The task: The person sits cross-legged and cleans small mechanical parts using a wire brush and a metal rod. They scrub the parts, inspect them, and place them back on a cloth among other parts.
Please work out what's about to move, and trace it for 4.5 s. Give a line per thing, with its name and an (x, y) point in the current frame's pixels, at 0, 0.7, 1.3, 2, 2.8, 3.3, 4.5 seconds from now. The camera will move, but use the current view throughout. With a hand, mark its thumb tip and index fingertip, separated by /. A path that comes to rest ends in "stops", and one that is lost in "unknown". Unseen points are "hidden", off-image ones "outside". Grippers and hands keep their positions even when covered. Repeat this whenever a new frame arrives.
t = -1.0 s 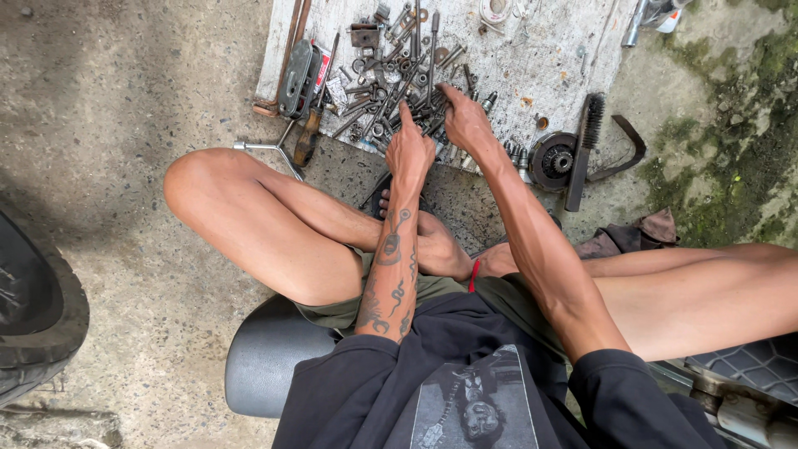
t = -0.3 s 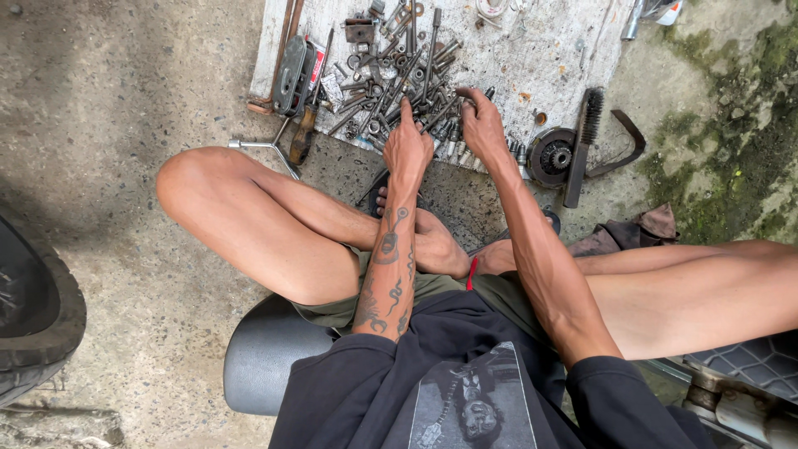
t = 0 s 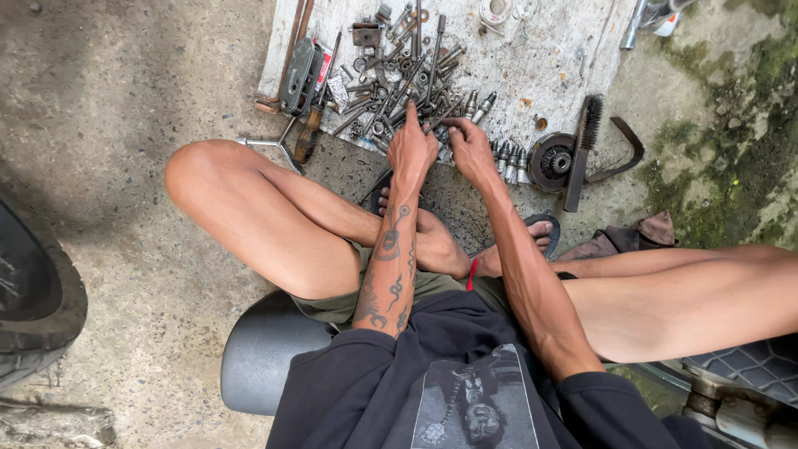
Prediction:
long thin metal rod: hidden hidden (373, 177) (414, 140) (466, 93) (479, 80) (442, 76)
left hand: (426, 127)/(412, 103) (447, 139)/(447, 122) (436, 115)/(424, 111) (485, 102)/(506, 86) (471, 107)/(475, 107) (477, 118)/(486, 115) (443, 116)/(436, 103)
right hand: (452, 131)/(439, 122) (452, 146)/(442, 132) (451, 140)/(446, 109) (451, 164)/(438, 166) (487, 138)/(477, 131) (508, 110)/(503, 101) (468, 144)/(461, 135)

